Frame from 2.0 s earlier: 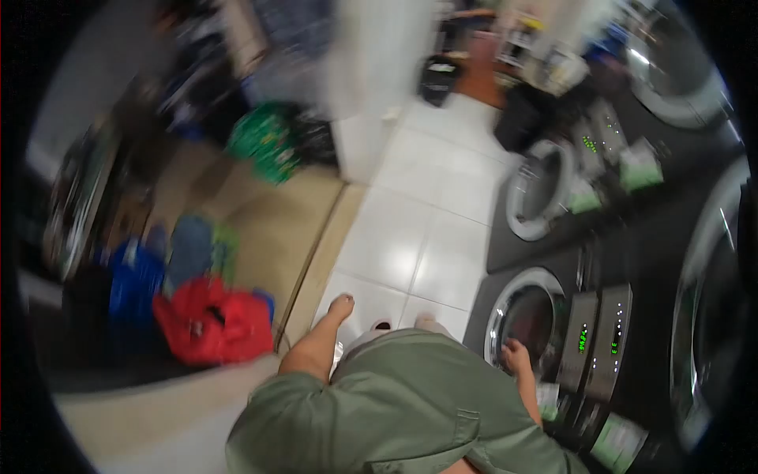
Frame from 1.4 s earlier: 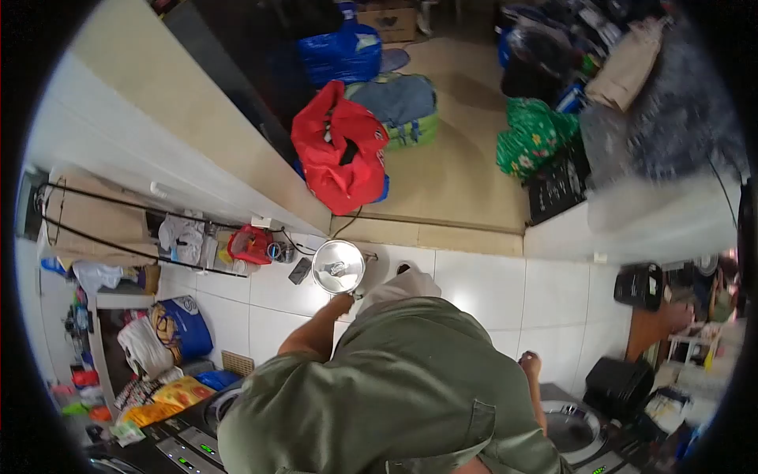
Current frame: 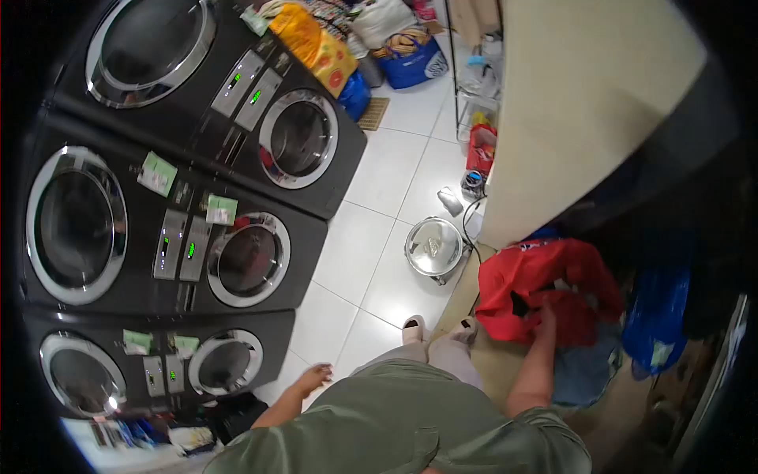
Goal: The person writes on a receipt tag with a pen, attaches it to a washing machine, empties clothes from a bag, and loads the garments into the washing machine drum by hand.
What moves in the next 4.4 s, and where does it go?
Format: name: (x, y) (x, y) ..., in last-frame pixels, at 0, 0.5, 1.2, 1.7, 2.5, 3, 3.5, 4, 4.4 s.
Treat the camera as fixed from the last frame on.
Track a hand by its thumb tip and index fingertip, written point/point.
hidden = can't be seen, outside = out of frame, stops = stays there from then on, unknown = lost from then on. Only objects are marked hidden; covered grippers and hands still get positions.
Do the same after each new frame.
large red tote bag: (545, 290) (529, 296) (541, 288) (532, 287) (427, 263) (337, 179) (357, 141) (385, 153) (385, 153)
green and white receipt tag: hidden hidden hidden hidden hidden hidden hidden (349, 109) (389, 139)
left hand: (328, 371)/(331, 365) (315, 404)/(316, 399) (248, 321)/(251, 320) (273, 318)/(275, 318) (282, 290)/(287, 289) (269, 233)/(274, 233) (255, 237)/(257, 238) (294, 125)/(294, 125) (320, 101)/(316, 105)
right hand: (542, 297)/(538, 300) (580, 305)/(573, 303) (536, 290)/(533, 297) (558, 294)/(554, 287) (477, 252)/(474, 268) (327, 103)/(317, 119) (344, 101)/(343, 108) (371, 96)/(370, 89) (393, 139)/(394, 136)

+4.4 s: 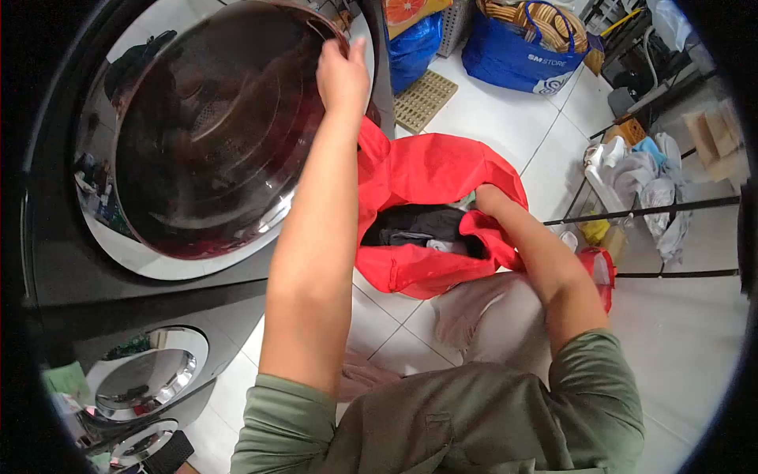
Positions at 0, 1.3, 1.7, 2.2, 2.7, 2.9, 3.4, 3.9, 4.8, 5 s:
round washing machine door: (223, 136) (192, 402) (175, 386) stops
green and white receipt tag: (469, 201) (552, 291) (516, 459) (427, 239) (315, 273) (338, 282) (403, 294) (398, 314) (426, 309) (442, 316)
small metal binder clip: hidden hidden hidden hidden hidden hidden hidden (423, 306) (451, 279) (469, 284)
left hand: (365, 37)/(341, 44) outside outside (415, 326)/(420, 270) (317, 267)/(317, 253) (343, 278)/(338, 257) (383, 273)/(381, 263) (362, 283)/(367, 273) (419, 282)/(414, 276) (431, 291)/(425, 288)
right hand: (474, 202)/(475, 194) (570, 280)/(575, 247) (572, 450)/(578, 422) (566, 321)/(570, 317) (531, 319)/(526, 315) (531, 319)/(526, 316) (576, 304)/(578, 301) (421, 320)/(418, 296) (458, 291)/(455, 247) (474, 295)/(471, 258)

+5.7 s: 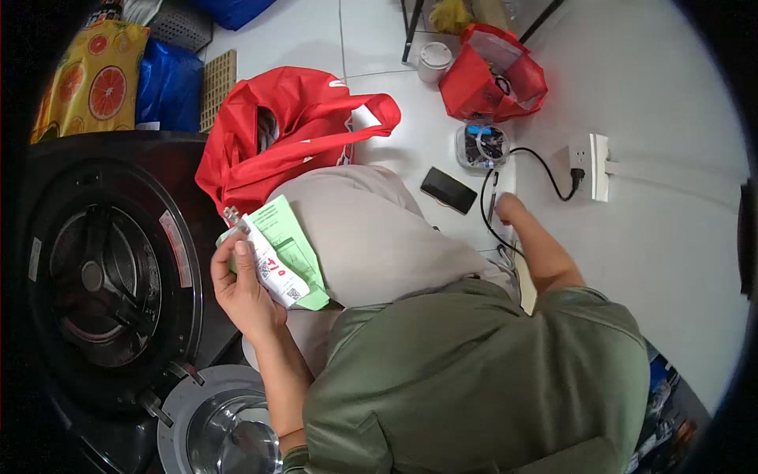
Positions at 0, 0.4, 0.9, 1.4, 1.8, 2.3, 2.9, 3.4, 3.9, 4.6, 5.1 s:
green and white receipt tag: (280, 255) (284, 244) (263, 275) (308, 293) (314, 290) (323, 294) (322, 291) (321, 291) (322, 292) (318, 291) (227, 279)
small metal binder clip: (236, 220) (237, 216) (213, 248) (258, 251) (268, 249) (274, 249) (274, 248) (272, 251) (273, 250) (270, 250) (190, 261)
pen with black cap: (493, 199) (495, 187) (501, 159) (365, 242) (375, 218) (360, 210) (356, 212) (360, 203) (354, 217) (355, 184) (156, 247)
left hand: (244, 246)/(237, 235) (280, 262)/(243, 225) (248, 285)/(220, 257) (307, 295)/(283, 269) (317, 298)/(291, 267) (323, 301)/(282, 264) (326, 299)/(284, 260) (324, 300)/(282, 262) (327, 301)/(283, 261) (321, 301)/(272, 260) (208, 286)/(186, 274)
right hand: (498, 214)/(504, 213) (491, 201)/(494, 202) (450, 152)/(447, 153) (274, 256)/(279, 247) (283, 245)/(303, 245) (277, 248)/(323, 254) (273, 245)/(316, 251) (278, 242)/(323, 249) (278, 253)/(327, 254) (278, 232)/(312, 245) (188, 272)/(194, 253)

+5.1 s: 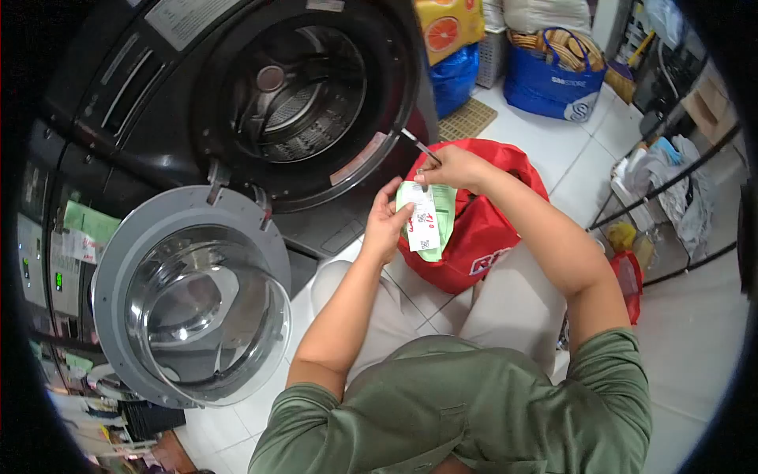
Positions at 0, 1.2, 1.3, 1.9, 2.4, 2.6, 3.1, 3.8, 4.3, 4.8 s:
green and white receipt tag: (425, 218) (419, 210) (423, 209) (416, 212) (424, 211) (419, 213) (417, 213) (418, 213) (399, 78) outside
small metal binder clip: (424, 181) hidden hidden (420, 180) (422, 175) (420, 180) (420, 182) (420, 182) (401, 36) outside
pen with black cap: (422, 147) (417, 146) (422, 145) (415, 149) (418, 144) (416, 147) (415, 149) (416, 152) (389, 189) (384, 186)
left hand: (413, 205)/(401, 180) (428, 229)/(394, 175) (433, 244)/(408, 185) (391, 194)/(396, 191) (405, 199)/(413, 200) (417, 212)/(405, 196) (414, 212)/(401, 195) (414, 213)/(402, 195) (400, 194)/(375, 176) (393, 192)/(372, 175)
right hand: (419, 183)/(427, 182) (412, 171)/(418, 173) (417, 170)/(425, 173) (414, 175)/(418, 174) (417, 170)/(421, 170) (415, 175)/(421, 173) (413, 178)/(420, 174) (416, 179)/(421, 178) (397, 41)/(400, 30) outside

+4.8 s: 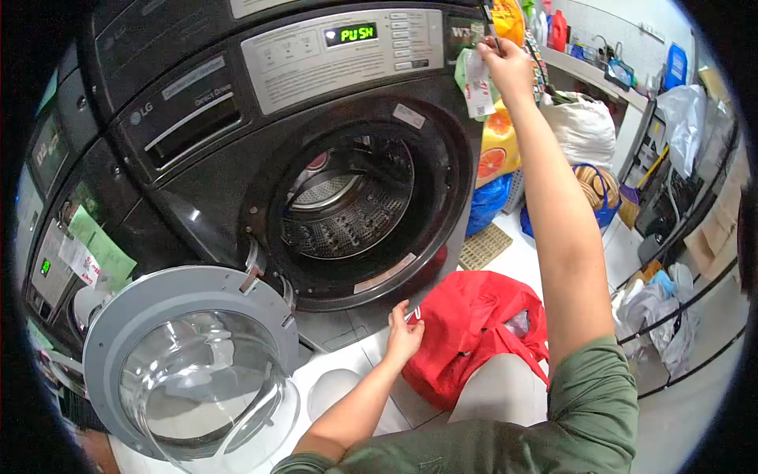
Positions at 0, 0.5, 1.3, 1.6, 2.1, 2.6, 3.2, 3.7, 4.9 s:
large red tote bag: (476, 332) (476, 332) (476, 332) (476, 332) (476, 332) (476, 332) (476, 332) (476, 332) (498, 352)
round washing machine door: (189, 367) (189, 367) (189, 367) (189, 367) (200, 379) (212, 377) (213, 376) (203, 374) (197, 364)
green and white receipt tag: (475, 83) (479, 85) (483, 99) hidden hidden hidden hidden hidden hidden
pen with black cap: (412, 314) (409, 324) outside outside outside outside outside outside (513, 444)
left hand: (420, 321)/(403, 301) (414, 333)/(395, 308) (233, 471)/(233, 466) outside (182, 473)/(176, 471) outside outside outside (485, 358)/(456, 332)
right hand: (480, 45)/(488, 43) (482, 46)/(486, 44) (576, 96)/(561, 91) (596, 135)/(522, 159) (84, 357)/(85, 341) (95, 348)/(91, 330) (96, 345)/(90, 324) (92, 353)/(83, 336) (506, 456)/(508, 457)

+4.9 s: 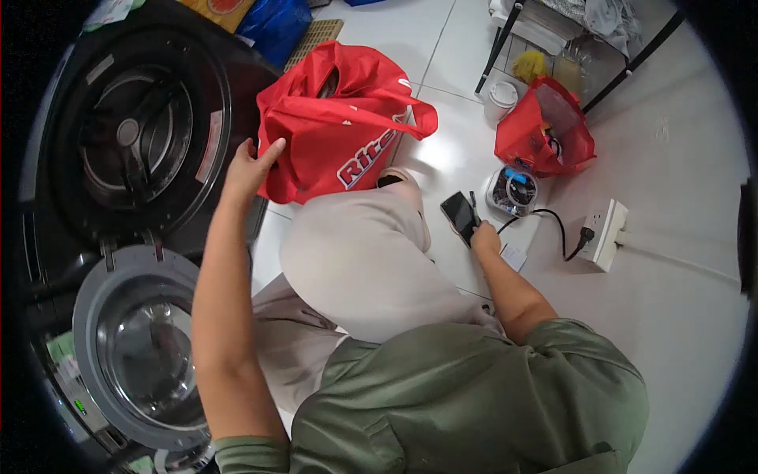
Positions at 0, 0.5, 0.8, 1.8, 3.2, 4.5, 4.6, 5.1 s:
large red tote bag: (335, 121) (334, 138) (340, 140) (254, 142) stops
dark gray garment: hidden (295, 120) (279, 127) (157, 120) hidden hidden hidden hidden
small light gray garment: hidden hidden hidden (213, 155) (152, 115) hidden hidden hidden
large white garment: hidden (280, 120) (280, 120) (280, 120) (280, 120) (141, 118) (124, 133) (160, 151)
left hand: (279, 142)/(248, 142) (315, 223)/(322, 221) (270, 152)/(264, 122) (193, 117)/(183, 109) (202, 128)/(196, 108) (72, 157)/(79, 141) (67, 150)/(74, 139) (177, 146)/(180, 145)
right hand: (475, 228)/(481, 229) (465, 162)/(479, 163) (271, 117)/(286, 108) (129, 131)/(120, 123) (152, 91)/(155, 93) (220, 95)/(237, 94) (295, 119)/(306, 109) (337, 117)/(341, 104)

